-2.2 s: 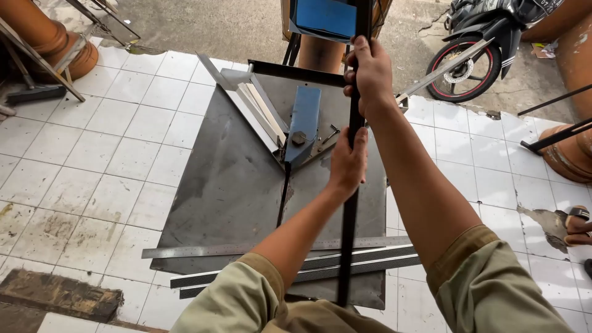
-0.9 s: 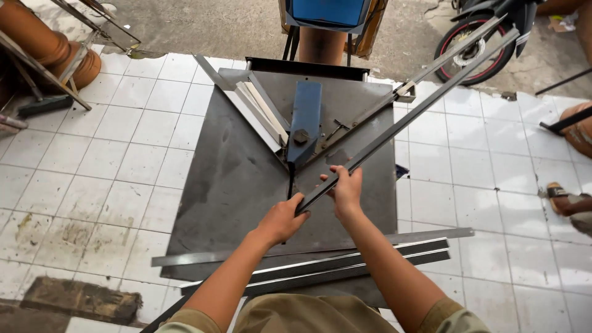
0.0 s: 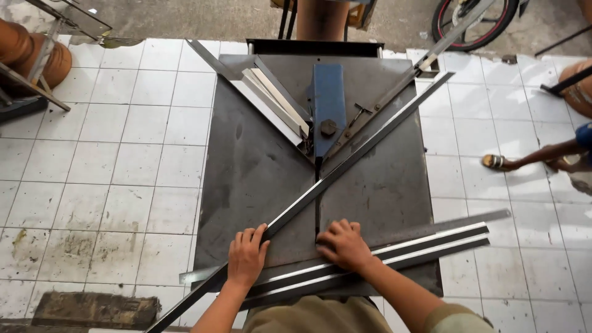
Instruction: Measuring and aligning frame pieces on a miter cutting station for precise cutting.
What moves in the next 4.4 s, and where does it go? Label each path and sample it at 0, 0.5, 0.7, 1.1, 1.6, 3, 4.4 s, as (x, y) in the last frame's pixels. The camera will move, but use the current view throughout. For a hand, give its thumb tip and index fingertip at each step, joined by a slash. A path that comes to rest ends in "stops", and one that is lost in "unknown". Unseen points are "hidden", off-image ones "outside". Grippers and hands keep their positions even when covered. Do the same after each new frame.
black frame molding strip: (301, 203) (292, 215) (287, 221) (282, 227) (290, 218) (349, 145) (307, 193)
long steel ruler: (347, 246) (358, 252) (358, 252) (372, 247) stops
left hand: (266, 241)/(264, 225) (255, 257)/(253, 243) (254, 257)/(251, 244) (248, 260)/(253, 259) (255, 257)/(255, 248) (406, 131)/(401, 111) (289, 218)/(282, 211)
right hand: (318, 249)/(319, 239) (331, 266)/(329, 256) (333, 267)/(330, 257) (345, 198)/(349, 190) (342, 170)/(350, 155) (438, 63)/(430, 77) (347, 167)/(354, 151)

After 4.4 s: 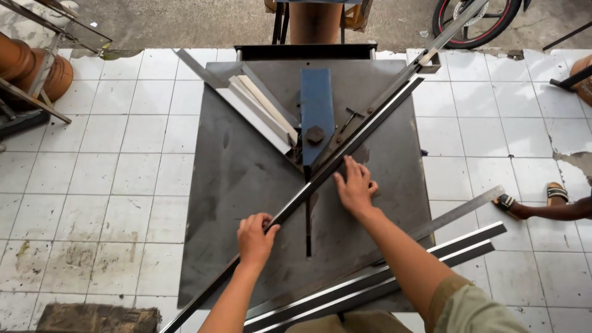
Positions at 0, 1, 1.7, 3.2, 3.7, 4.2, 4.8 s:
left hand: (278, 229)/(270, 222) (283, 221)/(286, 211) (288, 220)/(284, 218) (288, 215)/(290, 206) (281, 220)/(285, 203) (282, 220)/(283, 207) (284, 224)/(285, 215)
right hand: (337, 175)/(345, 157) (330, 177)/(339, 159) (335, 171)/(349, 154) (327, 180)/(329, 163) (325, 187)/(327, 168) (328, 188)/(325, 168) (328, 190)/(332, 171)

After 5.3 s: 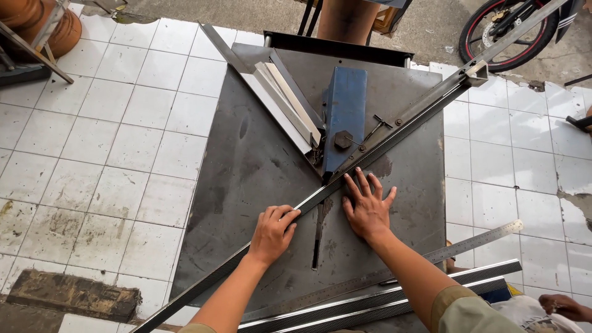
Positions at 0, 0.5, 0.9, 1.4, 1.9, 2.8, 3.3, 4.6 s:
black frame molding strip: (308, 204) (306, 205) (305, 206) (305, 204) (305, 182) (398, 140) stops
black frame molding offcut: hidden hidden hidden hidden hidden (202, 292) (277, 269) (277, 269)
sliding miter saw table: (325, 186) (325, 186) (325, 186) (325, 185) (326, 158) (325, 184) stops
left hand: (293, 224)/(299, 211) (296, 223)/(300, 211) (295, 222)/(298, 211) (295, 221)/(297, 212) (299, 194)/(299, 189) (302, 261)/(311, 250) (329, 235)/(332, 228) (285, 206)/(280, 191)
right hand: (346, 198)/(346, 175) (346, 199)/(348, 174) (345, 200)/(344, 177) (345, 200)/(343, 176) (347, 175)/(343, 152) (355, 202)/(344, 179) (354, 201)/(342, 182) (349, 193)/(354, 169)

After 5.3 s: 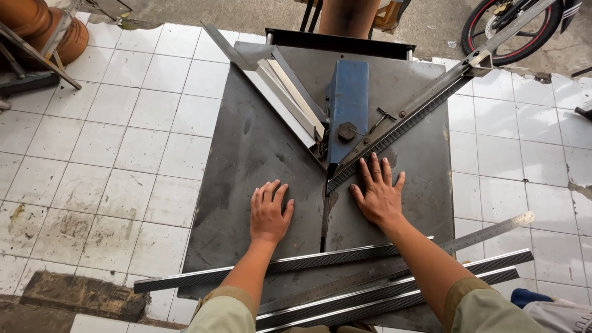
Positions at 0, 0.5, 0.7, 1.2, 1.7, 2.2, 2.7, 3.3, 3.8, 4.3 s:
black frame molding strip: (399, 132) (399, 133) (400, 132) (400, 132) (399, 131) (398, 110) (400, 130) stops
sliding miter saw table: (330, 177) (330, 177) (330, 177) (330, 177) (330, 177) (330, 151) (331, 174) stops
left hand: (291, 201)/(286, 186) (291, 201)/(286, 187) (291, 201)/(286, 187) (291, 201)/(286, 187) (290, 201)/(287, 186) (286, 177)/(288, 162) (285, 199)/(288, 183) (290, 205)/(288, 185) (296, 206)/(289, 184) (296, 209)/(288, 185)
right hand: (352, 186)/(361, 160) (352, 187)/(359, 161) (352, 186)/(360, 160) (351, 188)/(359, 161) (352, 189)/(358, 161) (359, 164)/(358, 138) (358, 187)/(358, 158) (356, 183)/(359, 158) (354, 185)/(359, 159) (353, 185)/(355, 161)

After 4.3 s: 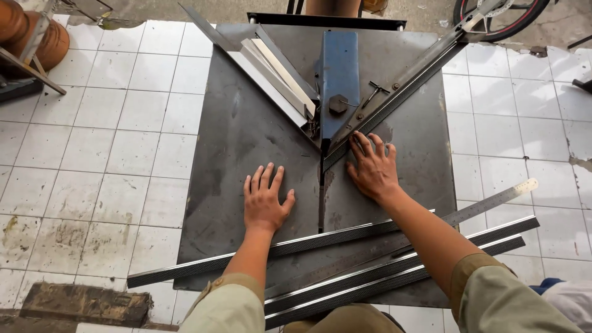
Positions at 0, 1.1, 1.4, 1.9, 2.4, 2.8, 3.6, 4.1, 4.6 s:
black frame molding strip: (395, 104) (394, 107) (394, 113) (393, 109) (403, 124) (399, 114) (395, 102) stops
right hand: (349, 164)/(350, 139) (354, 165)/(350, 145) (353, 161)/(348, 152) (357, 160)/(349, 147) (356, 161)/(352, 154) (357, 153)/(373, 137) (352, 161)/(354, 136) stops

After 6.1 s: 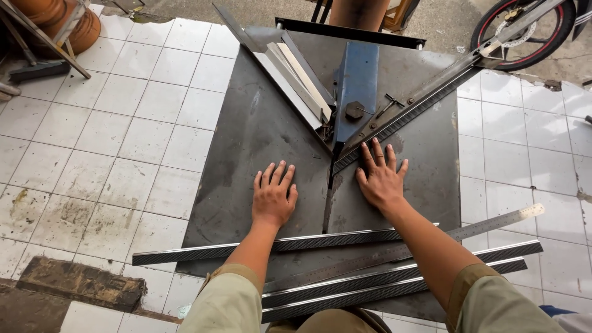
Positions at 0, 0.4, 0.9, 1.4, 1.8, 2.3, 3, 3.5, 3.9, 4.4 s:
left hand: (293, 186)/(293, 167) (292, 183)/(291, 169) (441, 137)/(442, 123) (442, 112)/(437, 96) (447, 109)/(442, 94) stops
right hand: (359, 171)/(363, 144) (374, 158)/(370, 146) (382, 158)/(378, 149) (420, 174)/(410, 168) (499, 80)/(497, 82) (471, 49)/(466, 50) (484, 41)/(482, 39) (488, 32)/(488, 33) (480, 44)/(482, 43) (463, 48)/(484, 47)

